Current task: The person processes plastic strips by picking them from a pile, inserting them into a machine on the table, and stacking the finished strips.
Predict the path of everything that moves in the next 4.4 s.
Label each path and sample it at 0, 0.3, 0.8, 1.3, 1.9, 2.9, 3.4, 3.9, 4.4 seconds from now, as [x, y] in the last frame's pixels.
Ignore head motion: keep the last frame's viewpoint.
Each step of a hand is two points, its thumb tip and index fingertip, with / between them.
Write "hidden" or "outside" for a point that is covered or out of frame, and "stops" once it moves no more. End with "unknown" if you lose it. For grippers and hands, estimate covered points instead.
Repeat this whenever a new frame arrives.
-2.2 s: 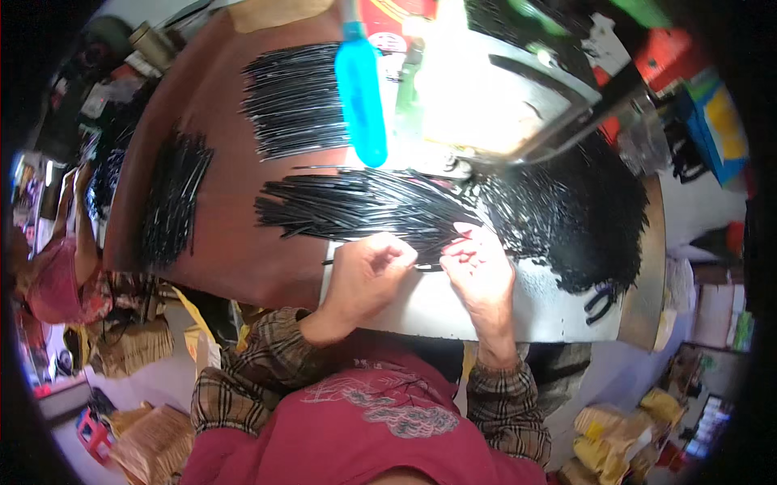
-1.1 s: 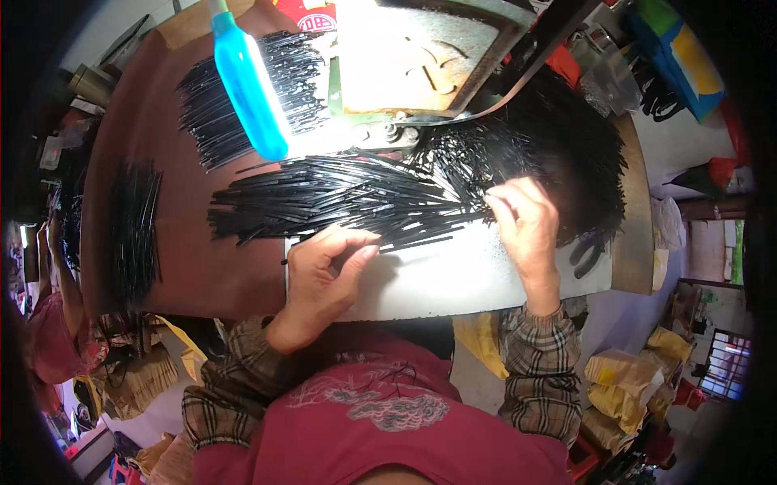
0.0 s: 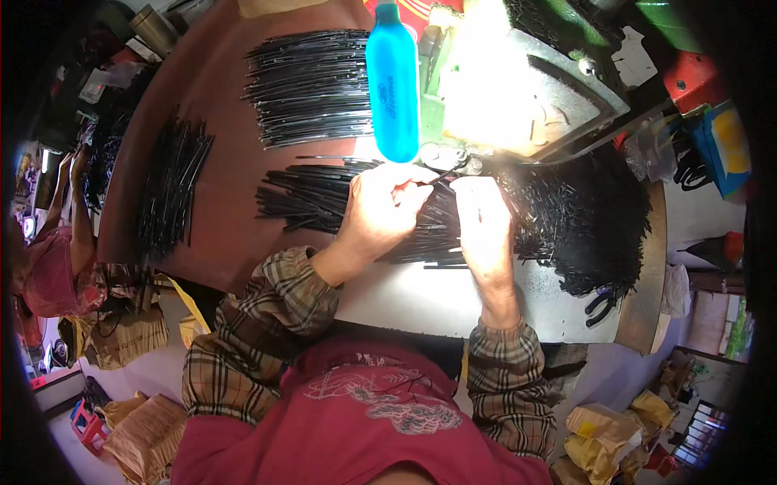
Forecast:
black plastic strip: [430, 181] [431, 181] [431, 180] [435, 173] [447, 156] hidden hidden hidden hidden
left hand: [427, 192]/[428, 176] [422, 193]/[425, 176] [424, 189]/[426, 172] [426, 183]/[433, 165] [413, 172]/[439, 150] [448, 192]/[449, 183] [461, 187]/[461, 190] [373, 159]/[365, 155] [360, 149]/[367, 133]
right hand: [465, 190]/[460, 182] [464, 190]/[459, 183] [462, 196]/[451, 188] [466, 189]/[453, 185] [478, 172]/[462, 169] [479, 185]/[468, 186] [486, 208]/[480, 181] [472, 208]/[470, 201] [467, 207]/[460, 202]

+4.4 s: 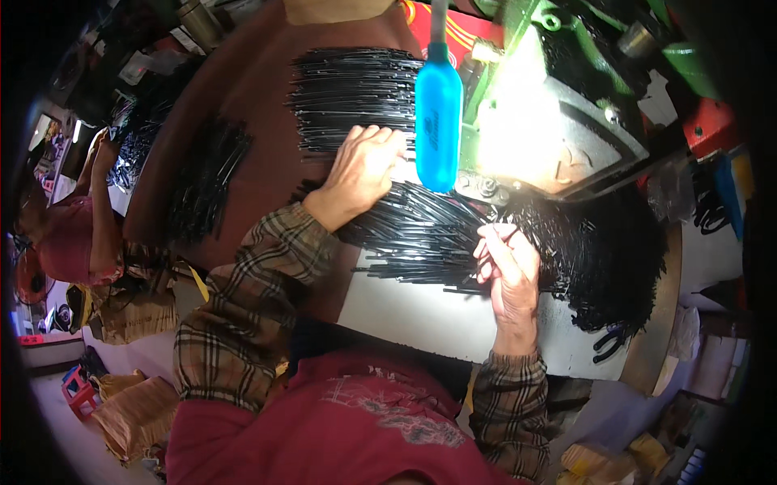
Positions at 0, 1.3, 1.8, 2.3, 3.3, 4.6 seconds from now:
black plastic strip: hidden [467, 195] [475, 189] [488, 188] [468, 200] [493, 188]
left hand: [395, 169]/[404, 155] [471, 207]/[461, 194] [472, 200]/[473, 184] [468, 222]/[483, 207] [440, 205]/[447, 196] [468, 168]/[466, 181]
right hand: [491, 236]/[485, 230] [489, 216]/[481, 205] [497, 208]/[489, 199] [502, 206]/[491, 201] [515, 208]/[508, 209] [531, 196]/[531, 194]

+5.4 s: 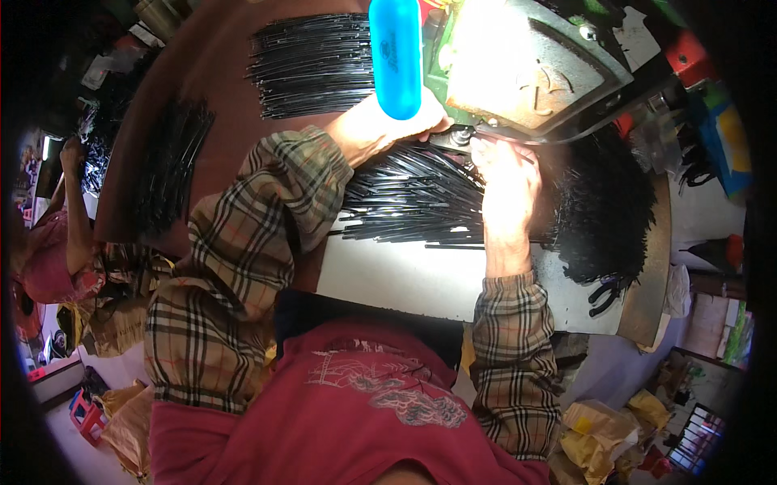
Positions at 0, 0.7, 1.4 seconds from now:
black plastic strip: [466, 132] [424, 216] [410, 233]
left hand: [443, 115]/[438, 127] [393, 173]/[399, 172] [436, 195]/[437, 168]
right hand: [508, 145]/[506, 140] [493, 305]/[509, 275] [590, 260]/[593, 248]

